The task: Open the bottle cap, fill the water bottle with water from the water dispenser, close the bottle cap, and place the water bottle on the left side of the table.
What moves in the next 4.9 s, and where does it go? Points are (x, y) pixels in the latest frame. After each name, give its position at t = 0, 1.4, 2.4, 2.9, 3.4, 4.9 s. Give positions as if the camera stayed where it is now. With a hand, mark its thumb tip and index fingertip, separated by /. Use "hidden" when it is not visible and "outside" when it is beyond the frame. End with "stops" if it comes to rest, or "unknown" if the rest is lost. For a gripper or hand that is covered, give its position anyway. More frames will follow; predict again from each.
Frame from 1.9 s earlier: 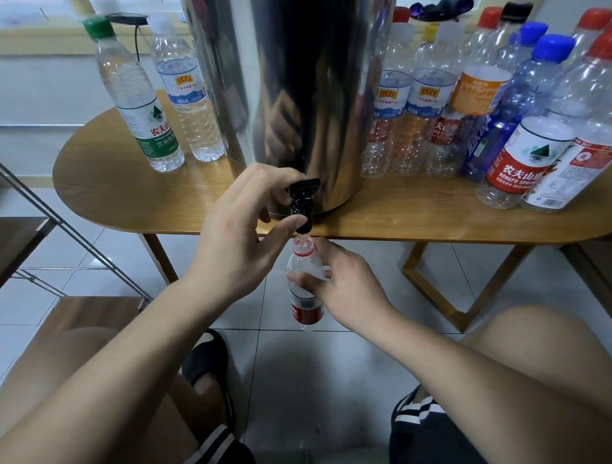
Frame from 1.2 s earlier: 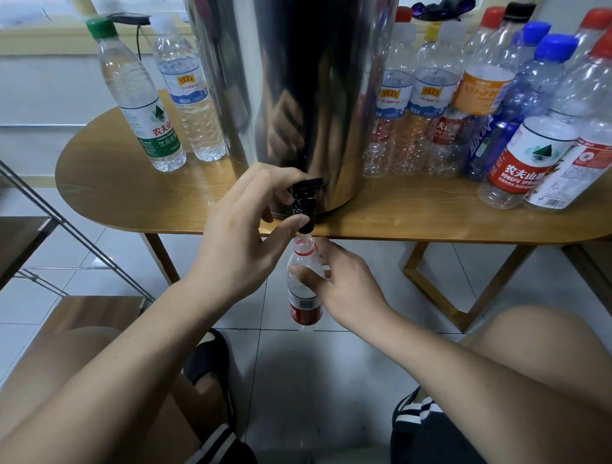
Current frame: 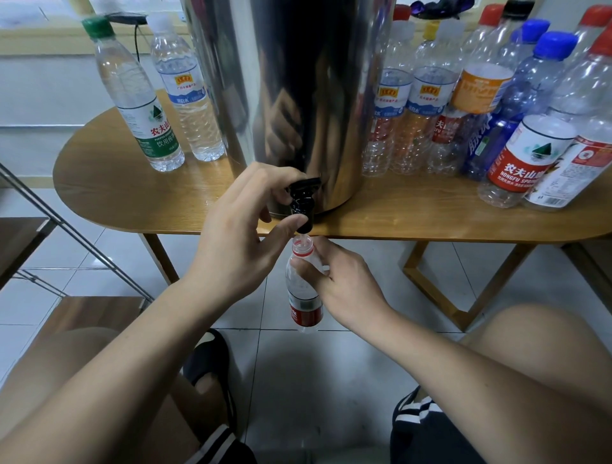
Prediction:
clear bottle with red and white label: (304, 289) (304, 289) (311, 292) (312, 304) (312, 304) (310, 317)
red bottle cap: hidden hidden (231, 219) (286, 253) (288, 251) (302, 273)
left hand: (297, 216)/(297, 184) (298, 219)/(292, 159) (246, 227)/(247, 212) (293, 260)/(293, 247) (299, 259)/(291, 250) (314, 283)/(312, 269)
right hand: (298, 254)/(300, 245) (295, 254)/(300, 246) (308, 264)/(307, 256) (307, 279)/(306, 267) (307, 276)/(304, 263) (301, 292)/(311, 295)

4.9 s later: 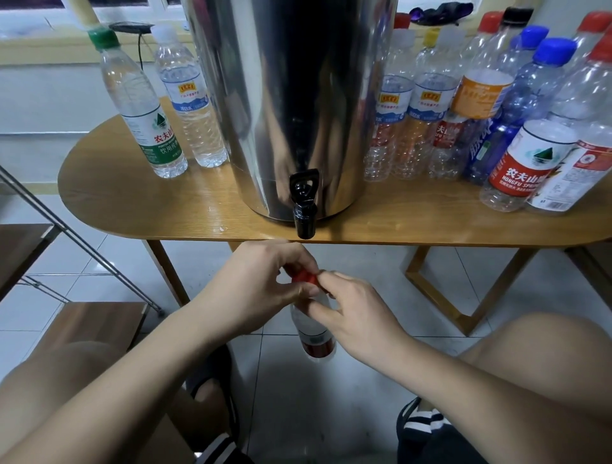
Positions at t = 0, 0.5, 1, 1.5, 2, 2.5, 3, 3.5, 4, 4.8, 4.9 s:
clear bottle with red and white label: (314, 323) (314, 322) (313, 325) (318, 321) (325, 304) (282, 267) (173, 138) (176, 118) (174, 112) stops
red bottle cap: (305, 278) (306, 276) (301, 277) (313, 275) (331, 257) (273, 206) (128, 51) (145, 41) (141, 34) stops
left hand: (317, 289)/(315, 275) (320, 283)/(300, 273) (321, 285)/(302, 270) (319, 283)/(310, 266) (336, 327)/(323, 282) (292, 291)/(289, 250) (198, 148)/(174, 130) (206, 152)/(161, 122) (202, 159)/(163, 146) (284, 247)/(279, 238) (285, 249)/(283, 239)
right hand: (304, 298)/(314, 301) (304, 296)/(316, 299) (302, 297)/(312, 301) (310, 293)/(311, 292) (323, 272)/(319, 262) (336, 255)/(333, 248) (326, 273)/(322, 268) (327, 275)/(321, 270) (335, 265)/(331, 262) (494, 129)/(498, 116) (539, 103)/(556, 76)

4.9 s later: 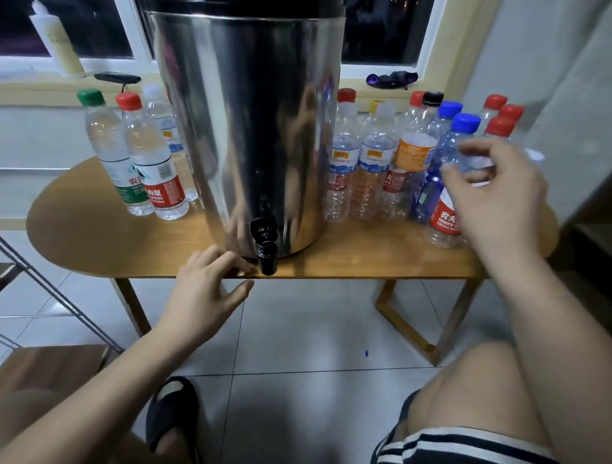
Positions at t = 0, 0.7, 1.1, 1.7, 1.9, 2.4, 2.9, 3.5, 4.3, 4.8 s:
clear bottle with red and white label: (453, 201) (454, 186) (389, 211) (305, 328) (291, 359) (302, 370) (297, 344) (300, 342) (295, 332) (287, 327)
red bottle cap: (500, 127) (472, 125) (416, 139) (299, 273) (273, 305) (270, 304) (264, 302) (220, 261) (206, 262) hidden
left hand: (251, 285)/(249, 275) (253, 287)/(251, 273) (251, 284)/(248, 275) (258, 293)/(255, 285) (274, 313)/(279, 290) (277, 308)/(269, 303) (277, 310)/(268, 298) (237, 275)/(224, 261) (253, 265)/(242, 230) (268, 263)/(257, 232)
right hand: (449, 165)/(458, 146) (440, 166)/(477, 148) (380, 191)/(409, 177) (290, 321)/(317, 299) (270, 354)/(288, 323) (271, 359)/(285, 325) (274, 351)/(293, 313) (271, 336)/(293, 302) (269, 325)/(290, 293) (262, 324)/(286, 292)

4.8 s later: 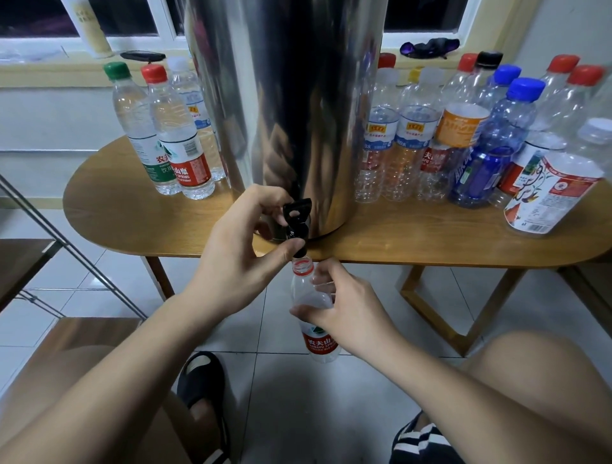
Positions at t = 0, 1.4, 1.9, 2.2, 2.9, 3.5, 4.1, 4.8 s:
left hand: (298, 244)/(288, 211) (295, 240)/(288, 218) (295, 241)/(289, 221) stops
right hand: (289, 307)/(314, 275) (287, 308)/(313, 281) (286, 309)/(312, 282) (288, 308)/(312, 282) (287, 309)/(309, 274) (286, 307)/(303, 266) stops

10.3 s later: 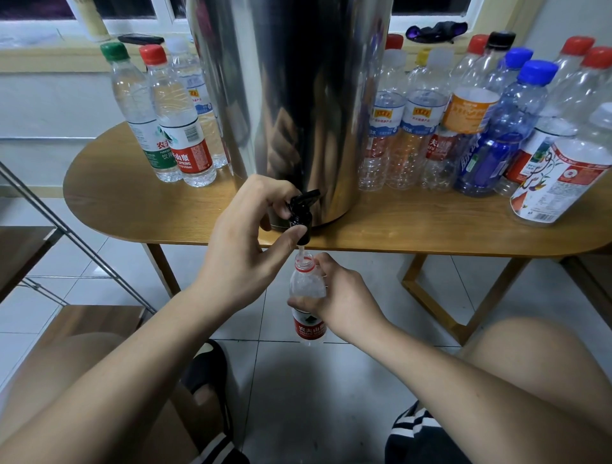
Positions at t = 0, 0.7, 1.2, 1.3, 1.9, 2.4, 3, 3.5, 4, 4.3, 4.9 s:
clear bottle with red and white label: (308, 300) (308, 300) (307, 300) (306, 300) (306, 300) (306, 299) (306, 299) (309, 299) (312, 308) (313, 312) (311, 323)
red bottle cap: hidden hidden hidden hidden hidden hidden hidden (233, 226) (236, 224) (237, 228) (300, 280)
left hand: (298, 230)/(292, 209) (298, 231)/(292, 209) (298, 230)/(293, 207) (299, 229)/(294, 206) (296, 230)/(292, 207) (297, 230)/(292, 207) (299, 232)/(290, 192) (248, 221)/(248, 209) (233, 233)/(244, 223) (242, 235)/(249, 226) (299, 289)/(302, 268)
right hand: (288, 299)/(305, 263) (287, 298)/(306, 264) (288, 299)/(305, 265) (288, 300)/(305, 266) (287, 299)/(305, 268) (287, 298)/(303, 263) (287, 299)/(304, 266) (289, 301)/(307, 268) (292, 310)/(309, 276) (296, 315)/(312, 279) (291, 329)/(301, 289)

